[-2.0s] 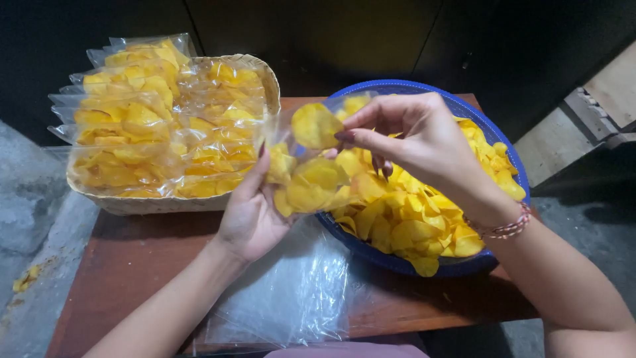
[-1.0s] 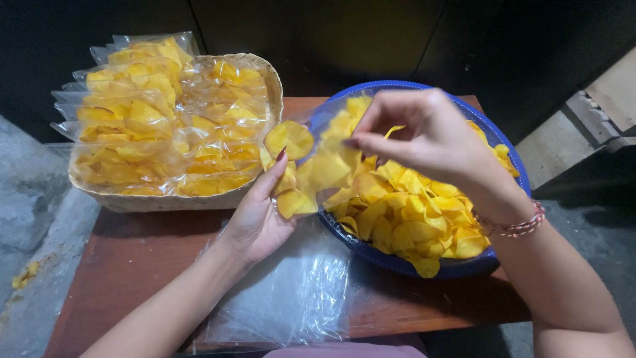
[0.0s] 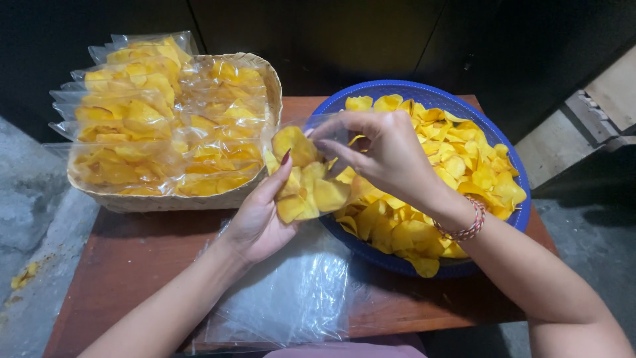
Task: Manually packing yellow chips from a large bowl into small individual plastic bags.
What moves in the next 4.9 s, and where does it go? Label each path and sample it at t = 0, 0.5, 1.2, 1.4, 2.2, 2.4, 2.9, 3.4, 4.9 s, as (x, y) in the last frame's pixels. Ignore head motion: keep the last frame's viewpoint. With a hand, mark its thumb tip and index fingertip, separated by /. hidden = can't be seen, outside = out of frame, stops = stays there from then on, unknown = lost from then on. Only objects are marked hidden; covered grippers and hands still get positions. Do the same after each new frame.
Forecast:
clear plastic bag of chips: (308, 171) (291, 147) (316, 139) (319, 142) (330, 174) (331, 174) (327, 180) (335, 192) (223, 31)
left hand: (291, 162)/(314, 146) (259, 144)/(299, 123) (287, 169)/(296, 147) (302, 176)/(314, 153) (312, 175)/(314, 157) (318, 180)/(320, 153) (323, 186)/(325, 161) (289, 169)/(312, 165) (212, 45)/(226, 8)
right hand: (315, 148)/(311, 141) (335, 161)/(337, 147) (362, 117)/(380, 48) (343, 139)/(329, 130) (347, 173)/(340, 154) (356, 159)/(339, 152) (353, 170)/(342, 159) (373, 164)/(353, 158) (391, 168)/(361, 170)

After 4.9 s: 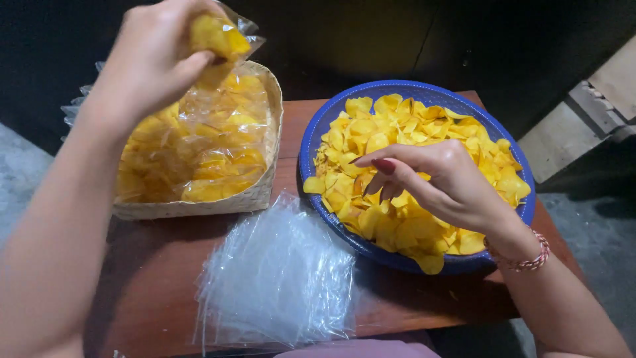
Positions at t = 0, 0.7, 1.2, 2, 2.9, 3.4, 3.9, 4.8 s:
clear plastic bag of chips: (219, 40) (251, 68) (250, 67) (232, 67) stops
clear plastic bag: hidden hidden hidden hidden hidden (275, 272) (277, 257) (314, 153)
left hand: (208, 54)/(220, 18) (232, 86)/(255, 50) (221, 75)/(249, 45) (313, 180)/(320, 170) (309, 190)/(308, 192) (302, 184)/(298, 186) (302, 184)/(295, 192) (293, 166)/(293, 163)
right hand: (385, 165)/(357, 168) (387, 170)/(363, 170) (391, 170)/(367, 170) (308, 290)/(283, 262) (295, 281)/(285, 272) (307, 256)/(298, 229) (305, 281)/(285, 284) (374, 146)/(380, 117)

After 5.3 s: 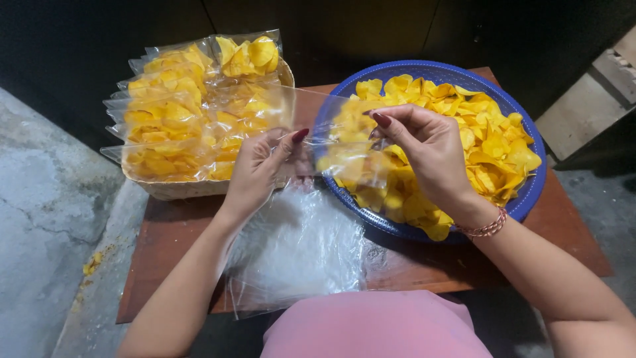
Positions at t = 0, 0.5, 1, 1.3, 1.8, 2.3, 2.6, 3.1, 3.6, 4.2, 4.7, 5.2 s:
clear plastic bag: (318, 139) (320, 149) (314, 135) (334, 154) (329, 161) (324, 154) (335, 159) (330, 160) (309, 131) (312, 173) (290, 153) (288, 153)
left hand: (302, 136)/(308, 151) (322, 160)/(313, 143) (294, 127)/(295, 137) (307, 140)/(322, 140) (330, 153)/(326, 153) (323, 150)/(308, 145) (333, 154)/(338, 133) (313, 140)/(335, 131) (278, 121)/(285, 105) (310, 164)/(315, 115) (266, 127)/(280, 113) (268, 126)/(277, 113)
right hand: (378, 118)/(373, 111) (353, 163)/(349, 123) (366, 139)/(363, 116) (359, 152)/(356, 121) (357, 155)/(353, 128) (358, 154)/(371, 113) (358, 147)/(355, 135) (354, 159)/(338, 152) (355, 175)/(340, 143) (325, 243)/(313, 181) (394, 153)/(378, 103) (399, 145)/(397, 136)

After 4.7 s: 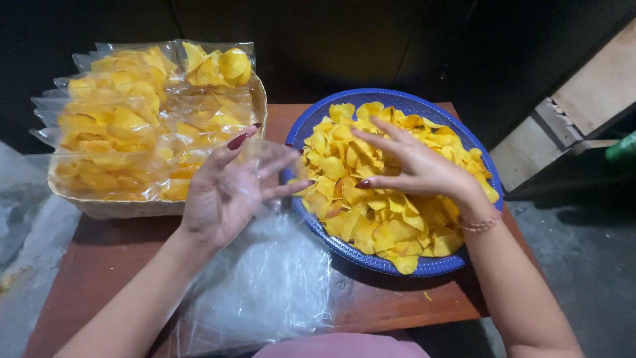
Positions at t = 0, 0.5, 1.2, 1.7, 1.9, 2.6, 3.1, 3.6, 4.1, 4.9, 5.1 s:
clear plastic bag: (260, 179) (257, 178) (269, 176) (278, 188) (281, 184) (287, 169) (279, 171) (284, 171) (287, 166) (284, 161) (282, 161)
handful of yellow chips: hidden (370, 166) (361, 181) (269, 184) (279, 181) (278, 164) (266, 160) (273, 158) (273, 152) (264, 148) (264, 148)
handful of yellow chips: hidden hidden hidden hidden hidden hidden hidden hidden hidden (374, 165) (385, 154)
left hand: (236, 150)/(251, 135) (237, 149)/(248, 133) (239, 148)/(253, 122) (260, 156)/(285, 151) (250, 153)/(279, 145) (248, 166)/(291, 139) (231, 149)/(254, 120) (247, 152)/(288, 133) (245, 149)/(289, 129) (235, 144)/(286, 129) (236, 145)/(286, 129)
right hand: (368, 183)/(354, 131) (373, 175)/(370, 166) (380, 183)/(371, 171) (291, 204)/(282, 189) (295, 195)/(302, 190) (296, 173)/(309, 191) (309, 165)/(326, 189) (308, 135)/(314, 147) (316, 141)/(308, 132) (379, 166)/(385, 165) (389, 160)/(382, 150)

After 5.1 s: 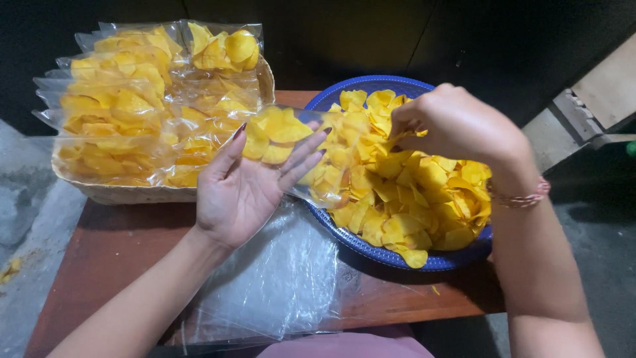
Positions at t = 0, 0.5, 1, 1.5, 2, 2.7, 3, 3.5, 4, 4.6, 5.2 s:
clear plastic bag: (293, 149) (295, 152) (296, 161) (283, 163) (285, 161) (297, 148) (336, 151) (340, 173) (339, 174) (336, 174) (324, 172)
handful of yellow chips: (274, 135) (281, 140) (288, 138) (283, 139) (281, 140) hidden hidden hidden hidden hidden hidden
handful of yellow chips: (399, 144) (340, 166) (294, 167) (268, 173) (286, 179) hidden hidden hidden hidden hidden hidden
left hand: (245, 131)/(297, 115) (250, 133)/(305, 120) (261, 142)/(317, 134) (244, 134)/(304, 124) (265, 149)/(296, 135) (267, 147)/(300, 125) (268, 152)/(314, 137) (322, 196)/(331, 163) (323, 198)/(336, 171) (320, 196)/(334, 167) (314, 188)/(320, 153)
right hand: (403, 151)/(396, 140) (362, 156)/(344, 162) (305, 190)/(284, 175) (301, 181)/(292, 176) (293, 202)/(293, 170) (327, 152)/(311, 120) (387, 101)/(353, 100) (350, 161)/(348, 148) (340, 120)/(352, 133) (337, 147)/(351, 146) (339, 135)/(326, 134)

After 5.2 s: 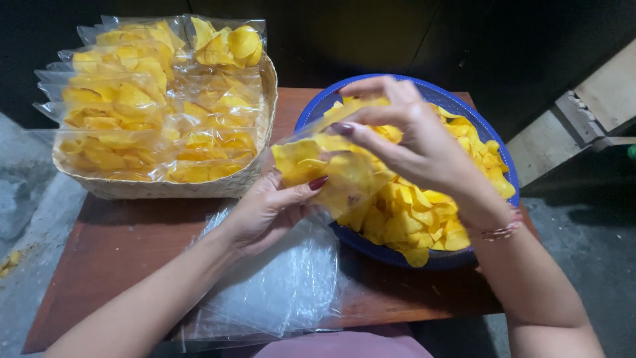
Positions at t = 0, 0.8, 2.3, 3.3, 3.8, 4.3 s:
clear plastic bag: (328, 169) (325, 149) (321, 154) (322, 171) stops
yellow chip: hidden hidden (376, 112) (327, 147) (319, 145) (324, 139)
left hand: (317, 185)/(324, 150) (303, 165)/(312, 135) (298, 162)/(310, 136) (311, 178)/(321, 153) stops
right hand: (345, 131)/(332, 130) (395, 88)/(391, 86) (379, 117)/(375, 96) (337, 143)/(326, 135) (338, 141)/(325, 131) (343, 126)/(341, 127)

